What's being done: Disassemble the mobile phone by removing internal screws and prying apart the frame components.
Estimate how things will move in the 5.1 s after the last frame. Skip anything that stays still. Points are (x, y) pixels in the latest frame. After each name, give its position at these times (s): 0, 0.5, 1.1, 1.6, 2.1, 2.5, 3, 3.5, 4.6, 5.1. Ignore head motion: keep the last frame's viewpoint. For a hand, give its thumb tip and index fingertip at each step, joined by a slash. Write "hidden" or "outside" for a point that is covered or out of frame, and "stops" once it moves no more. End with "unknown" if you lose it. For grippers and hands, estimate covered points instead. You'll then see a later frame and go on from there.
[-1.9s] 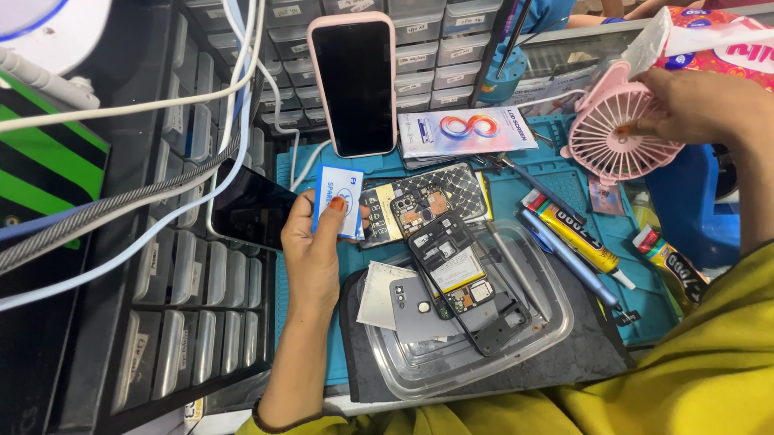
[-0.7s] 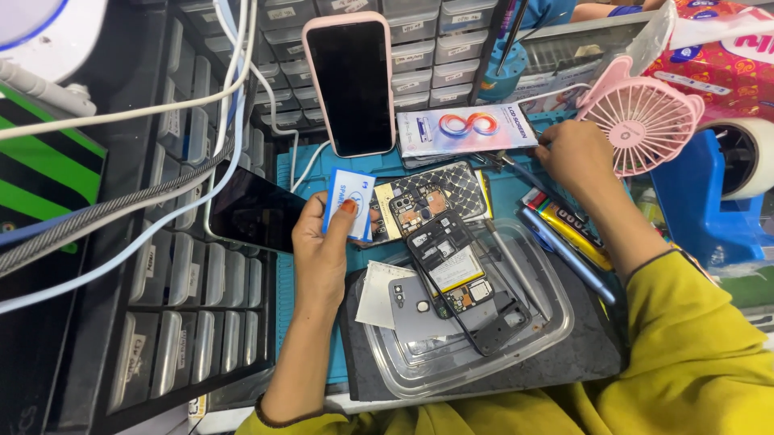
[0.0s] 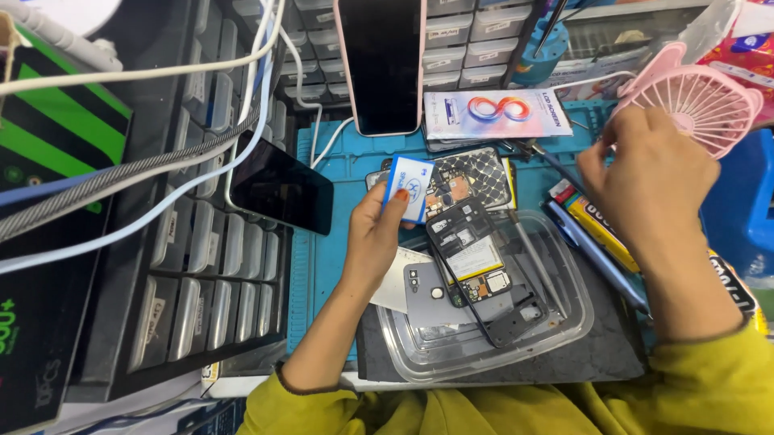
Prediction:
small blue and white packet: (408, 190) (446, 201) (456, 222) (444, 211) (436, 208) (449, 218) (435, 207) (451, 217) (472, 198) (534, 156)
left hand: (403, 193)/(417, 184) (433, 200)/(441, 189) (447, 213)/(454, 211) (425, 206)/(432, 204) (419, 195)/(434, 186) (457, 230)/(440, 176) (432, 211)/(438, 178) (454, 228)/(457, 200) (463, 237)/(443, 182) (411, 195)/(403, 187)
right hand: (602, 145)/(616, 143) (482, 210)/(467, 208) (471, 224)/(470, 224) (532, 189)/(532, 195) (574, 133)/(579, 110) (481, 213)/(487, 216) (558, 178)/(567, 200) (477, 216)/(475, 215) (499, 199)/(502, 196) (486, 275)/(485, 272)

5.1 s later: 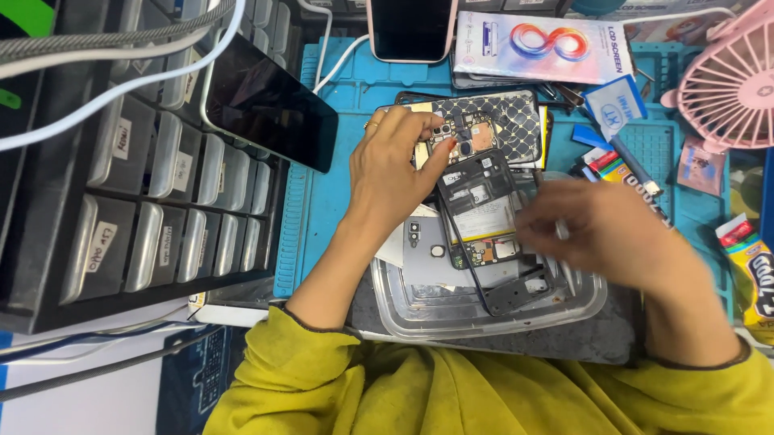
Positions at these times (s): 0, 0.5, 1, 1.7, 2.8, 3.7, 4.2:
black phone midframe with blue edge: (493, 234) (489, 233) (490, 210) (490, 194) (469, 223) (462, 196) (461, 195)
left hand: (447, 140)/(438, 128) (463, 163)/(450, 155) (469, 155)/(455, 122) (441, 159)/(458, 140) (401, 175)/(498, 136) (424, 170)/(423, 97) (417, 176)/(416, 93)
right hand: (519, 241)/(518, 238) (540, 230)/(547, 225) (524, 221)/(534, 220) (519, 236)/(530, 236) (516, 262)/(519, 260) (515, 188)/(523, 191) (515, 190)/(521, 183)

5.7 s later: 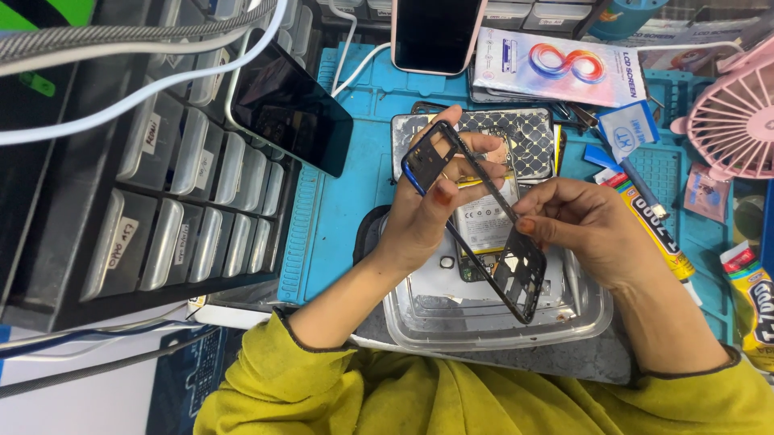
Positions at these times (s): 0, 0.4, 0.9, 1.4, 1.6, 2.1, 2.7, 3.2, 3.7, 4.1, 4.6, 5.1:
black phone midframe with blue edge: (474, 219) (474, 218) (479, 221) (478, 222) (479, 222) (486, 242) (474, 226) (486, 231) (504, 234) (502, 237) (506, 239) (509, 243)
left hand: (447, 187)/(457, 111) (444, 174)/(450, 111) (460, 187)/(461, 117) (459, 185)/(458, 116) (467, 191)/(462, 116) (485, 218)/(495, 138) (472, 182)/(465, 123) (485, 201)/(463, 129) (495, 219)/(476, 130) (493, 228)/(478, 134) (494, 231)/(484, 135) (495, 226)/(488, 142)
right hand: (521, 227)/(521, 211) (527, 218)/(514, 210) (518, 223)/(510, 210) (511, 217)/(504, 213) (507, 223)/(506, 216) (517, 219)/(515, 223) (505, 230)/(498, 230) (508, 220)/(508, 222) (513, 223)/(511, 226) (518, 228)/(513, 226) (520, 224)/(520, 232) (523, 234)/(522, 234)

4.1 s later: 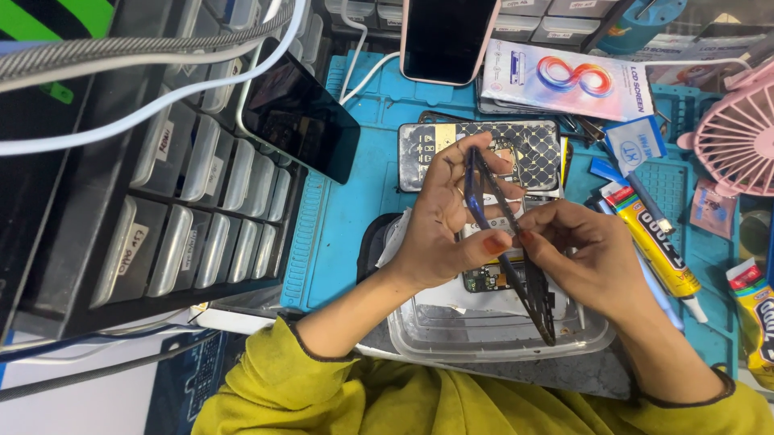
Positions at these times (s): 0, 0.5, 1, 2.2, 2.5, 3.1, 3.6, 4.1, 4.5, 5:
left hand: (503, 237)/(487, 142) (503, 240)/(493, 144) (505, 235)/(497, 150) (514, 271)/(497, 154) (501, 263)/(490, 149) (498, 271)/(492, 149) (502, 292)/(497, 157) (490, 255)/(490, 146) (474, 243)/(472, 134) (482, 257)/(474, 139)
right hand: (524, 237)/(519, 235) (526, 232)/(526, 240) (530, 243)/(528, 243) (536, 236)/(534, 248) (527, 235)/(522, 234) (528, 232)/(520, 237) (535, 235)/(523, 248) (532, 233)/(523, 250) (542, 230)/(519, 227) (530, 236)/(527, 248)

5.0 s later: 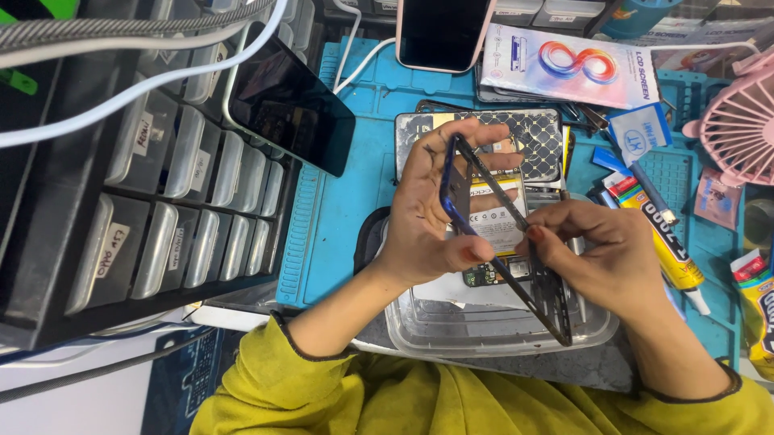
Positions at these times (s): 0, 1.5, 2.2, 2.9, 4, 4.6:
black phone midframe with blue edge: (505, 238) (491, 256) (492, 246) (457, 230) (463, 229) (478, 236)
left hand: (483, 255)/(474, 130) (509, 227)/(510, 217) (503, 223)/(495, 212) (496, 199)/(489, 188) (498, 198)/(492, 188) (505, 206)/(502, 195)
right hand: (531, 230)/(528, 243) (529, 251)/(516, 242) (542, 235)/(526, 226) (539, 233)/(541, 225) (521, 225)/(531, 220) (528, 225)/(544, 227)

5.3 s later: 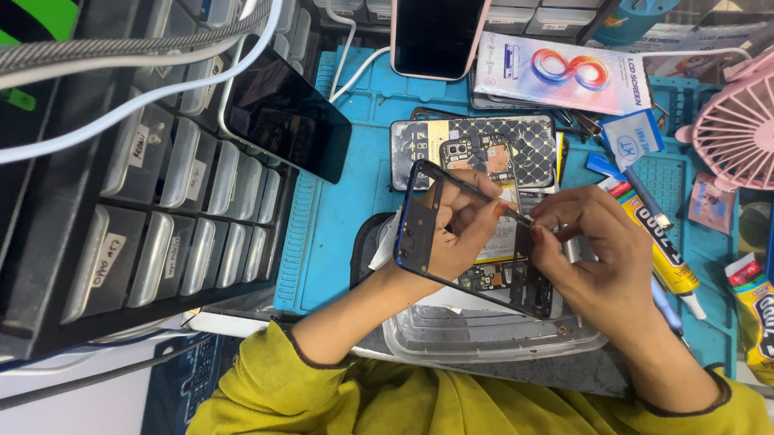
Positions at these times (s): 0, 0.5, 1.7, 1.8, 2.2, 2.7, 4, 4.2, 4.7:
black phone midframe with blue edge: (474, 239) (471, 239) (498, 253) (497, 252) (499, 269) (494, 269) (489, 281) (492, 281) (475, 244)
left hand: (503, 209)/(495, 196) (497, 206)/(492, 196) (510, 217)/(506, 212) (508, 214)/(507, 212) (509, 225)/(510, 218) (508, 221)/(502, 215) (508, 235)/(503, 221) (517, 236)/(511, 222) (504, 212)/(495, 196)
right hand: (538, 226)/(541, 235) (532, 225)/(529, 227) (534, 223)/(541, 229) (532, 221)/(538, 227) (530, 220)/(534, 235) (523, 219)/(527, 231) (523, 226)/(536, 232) (516, 232)/(523, 239) (531, 238)/(528, 230)

